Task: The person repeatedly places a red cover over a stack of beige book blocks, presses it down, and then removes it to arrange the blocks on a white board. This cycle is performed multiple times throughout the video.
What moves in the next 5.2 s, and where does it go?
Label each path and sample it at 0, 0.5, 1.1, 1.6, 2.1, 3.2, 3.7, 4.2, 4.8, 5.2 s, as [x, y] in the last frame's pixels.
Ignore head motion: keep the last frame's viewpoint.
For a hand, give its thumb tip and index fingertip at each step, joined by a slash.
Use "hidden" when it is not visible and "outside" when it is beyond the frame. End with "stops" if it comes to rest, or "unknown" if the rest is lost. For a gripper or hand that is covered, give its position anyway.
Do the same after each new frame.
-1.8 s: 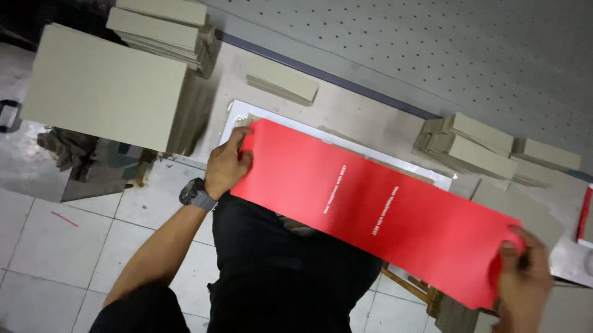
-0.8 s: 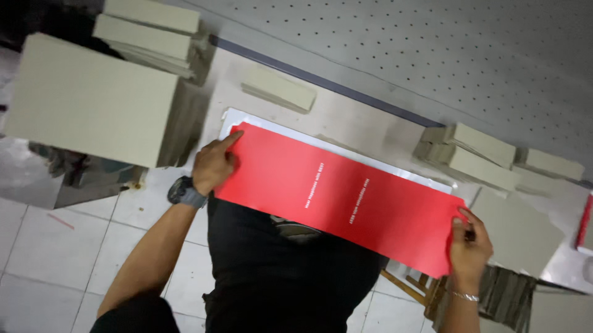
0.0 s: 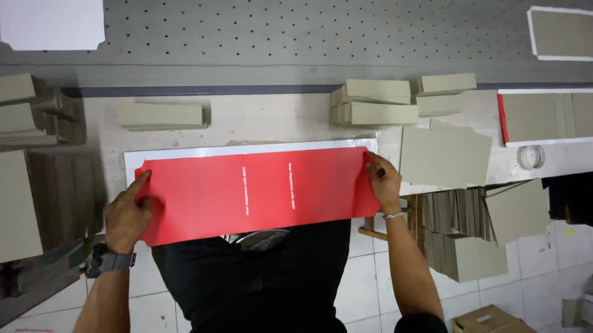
red printed cover sheet: [265, 190] [260, 194] [254, 202] [253, 206] [251, 198] [265, 206] [474, 38] [500, 45] stops
narrow beige cardboard strip: hidden hidden hidden hidden hidden hidden hidden [377, 114] [432, 106] [440, 187]
left hand: [148, 200]/[149, 173] [172, 186]/[149, 173] [168, 190]/[147, 173] [168, 189]/[147, 172] [171, 189]/[150, 171] [132, 217]/[130, 209] outside [320, 95]/[317, 83] [368, 122]/[369, 94] [372, 121]/[374, 100]
right hand: [367, 163]/[368, 153] [357, 160]/[377, 145] [251, 188]/[260, 165] [268, 183]/[282, 163] [233, 186]/[250, 155] [399, 197]/[400, 188] outside [399, 122]/[406, 100] [435, 121]/[454, 105] [435, 199]/[439, 193]

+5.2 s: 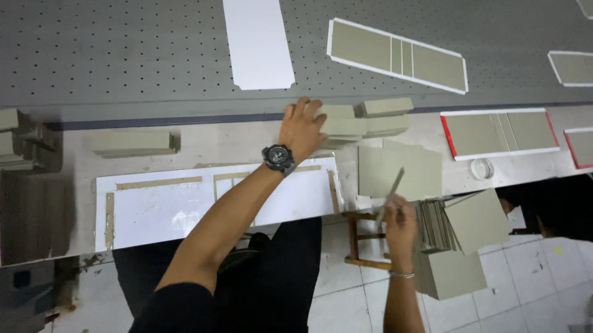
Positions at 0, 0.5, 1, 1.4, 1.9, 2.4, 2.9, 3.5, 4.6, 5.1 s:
narrow beige cardboard strip: [391, 192] [262, 217] [244, 213] [245, 204] stops
narrow beige cardboard strip: [339, 128] [224, 210] [224, 215] [226, 210] [229, 204] stops
large beige cardboard panel: [399, 173] [399, 173] [399, 173] [399, 173] [399, 173] [400, 175] [395, 188] [451, 271] [300, 202] [295, 198]
large beige cardboard panel: hidden hidden hidden hidden hidden hidden [415, 163] [394, 175] [156, 224] [154, 218]
left hand: [323, 137]/[323, 119] [215, 217]/[217, 220] [226, 221]/[210, 228] [237, 222]/[229, 188] [240, 216]/[230, 184] [322, 205]/[326, 184] [347, 184]/[355, 171] [384, 192]/[387, 185] [130, 259]/[154, 247] [131, 255]/[155, 241]
right hand: [388, 203]/[392, 199] [268, 218]/[272, 219] [246, 212]/[255, 206] [241, 208]/[241, 189] [240, 205]/[244, 183] [394, 204]/[402, 180] [407, 211]/[403, 198] [431, 280]/[436, 280] [290, 225]/[299, 220] [289, 227]/[294, 233]

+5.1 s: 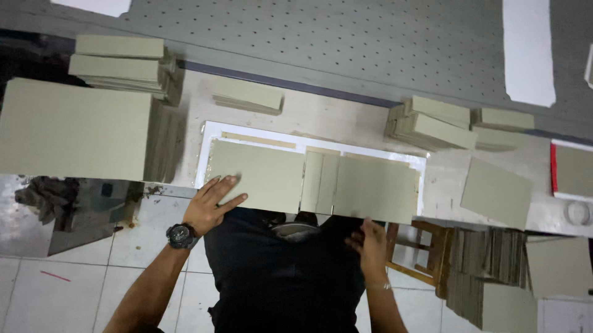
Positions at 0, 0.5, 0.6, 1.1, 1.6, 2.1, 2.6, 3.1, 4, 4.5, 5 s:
red printed cover sheet: [95, 6] [95, 6] [95, 6] [95, 6] [95, 6] [95, 6] [95, 6] outside outside [428, 90] [346, 203]
large beige cardboard panel: [256, 176] [257, 171] [257, 171] [259, 169] [263, 169] [256, 169] [234, 168] stops
left hand: [227, 203]/[248, 196] [234, 197]/[250, 192] [234, 196]/[250, 192] [274, 203]/[273, 180] [304, 181]/[305, 159] [303, 177]/[303, 159] [299, 174]/[298, 161] [291, 172]/[292, 162] [297, 172]/[299, 158] [327, 155]/[293, 143] [258, 165]/[240, 153]
right hand: [366, 218]/[367, 225] [286, 185]/[298, 162] [286, 186]/[299, 162] [347, 174]/[357, 152] [348, 178]/[356, 161] [341, 167]/[354, 146] [262, 68]/[267, 34] [203, 56]/[205, 22] outside unknown

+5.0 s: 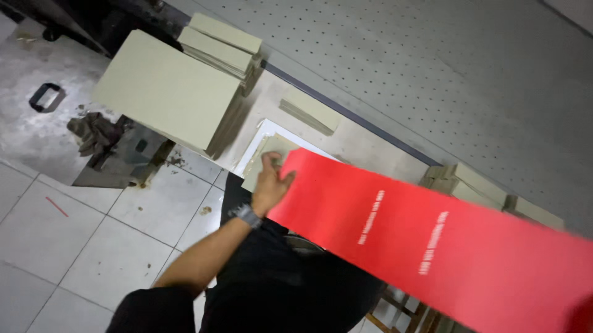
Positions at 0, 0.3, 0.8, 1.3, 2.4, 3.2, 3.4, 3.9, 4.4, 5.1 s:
red printed cover sheet: [408, 233] [351, 219] [348, 211] [358, 205] [368, 208] [360, 214] [362, 217] [362, 209] [360, 216] [475, 238]
left hand: [294, 174]/[282, 158] [261, 157]/[271, 142] [262, 157]/[270, 143] [258, 156]/[267, 141] [279, 158]/[269, 143] [281, 163]/[271, 142] [282, 162]/[272, 142] [283, 162]/[273, 142] [269, 213]/[275, 174] [293, 134]/[297, 116]
right hand: [530, 278]/[556, 269] [468, 274]/[477, 261] [454, 264]/[461, 252] [439, 251]/[448, 243] [445, 227]/[447, 233] [400, 232]/[424, 225] [391, 221]/[418, 217] [319, 191]/[345, 175] [373, 273]/[409, 247] [529, 279]/[551, 269]

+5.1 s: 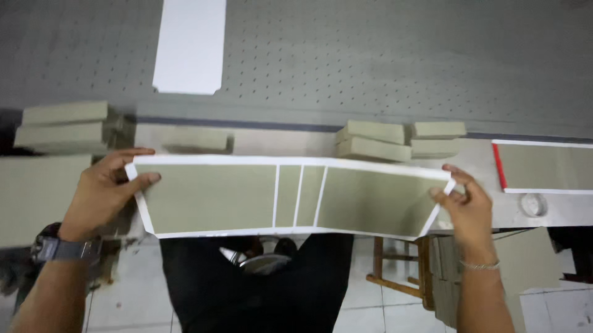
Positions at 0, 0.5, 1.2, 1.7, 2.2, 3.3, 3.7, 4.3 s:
red printed cover sheet: [298, 196] [523, 84] stops
narrow beige cardboard strip: hidden [376, 147] [382, 142] [443, 213] [429, 220] [286, 220] [286, 217] [288, 209]
narrow beige cardboard strip: hidden hidden hidden [387, 149] [395, 145] [269, 225] [269, 218] [271, 210]
left hand: [156, 174]/[154, 155] [274, 57]/[257, 41] [319, 135]/[320, 124] [372, 154]/[374, 138] [378, 154]/[381, 136] [271, 227]/[258, 224] [280, 235]/[272, 197] [278, 223]/[271, 186]
right hand: [432, 190]/[444, 172] [473, 99]/[488, 87] [387, 154]/[392, 137] [426, 209]/[443, 203] [419, 235]/[431, 226] [286, 219]/[299, 219] [284, 217]/[289, 198] [285, 207]/[290, 188]

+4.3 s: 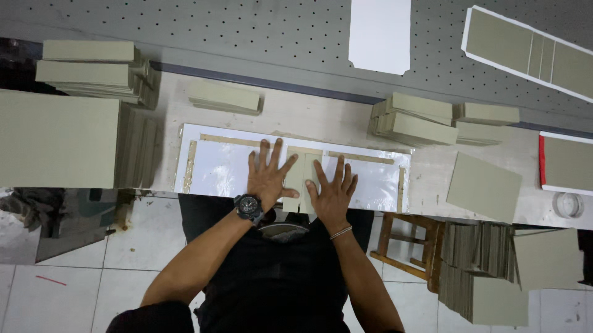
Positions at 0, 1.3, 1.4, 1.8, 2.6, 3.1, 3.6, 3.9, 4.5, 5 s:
large beige cardboard panel: [484, 188] [485, 187] [484, 189] [476, 203] [364, 193] [364, 188] [358, 191] stops
large beige cardboard panel: [57, 139] [57, 139] [57, 139] [57, 139] [57, 139] [57, 139] [57, 139] [86, 135] [199, 190] [238, 180]
left hand: [300, 196]/[295, 157] [406, 211]/[415, 190] [419, 212]/[427, 192] [418, 213]/[425, 194] [332, 201]/[335, 181] [325, 194]/[323, 173] [98, 203]/[92, 188] [39, 197]/outside [183, 213]/[194, 195] [219, 206]/[233, 192]
right hand: [308, 181]/[316, 162] [460, 224]/[493, 205] [470, 219]/[484, 196] [471, 224]/[474, 208] [364, 216]/[369, 224] [360, 212]/[349, 219] [159, 205]/[165, 164] [126, 180]/[107, 162] [221, 230]/[205, 216] [252, 217]/[242, 202]

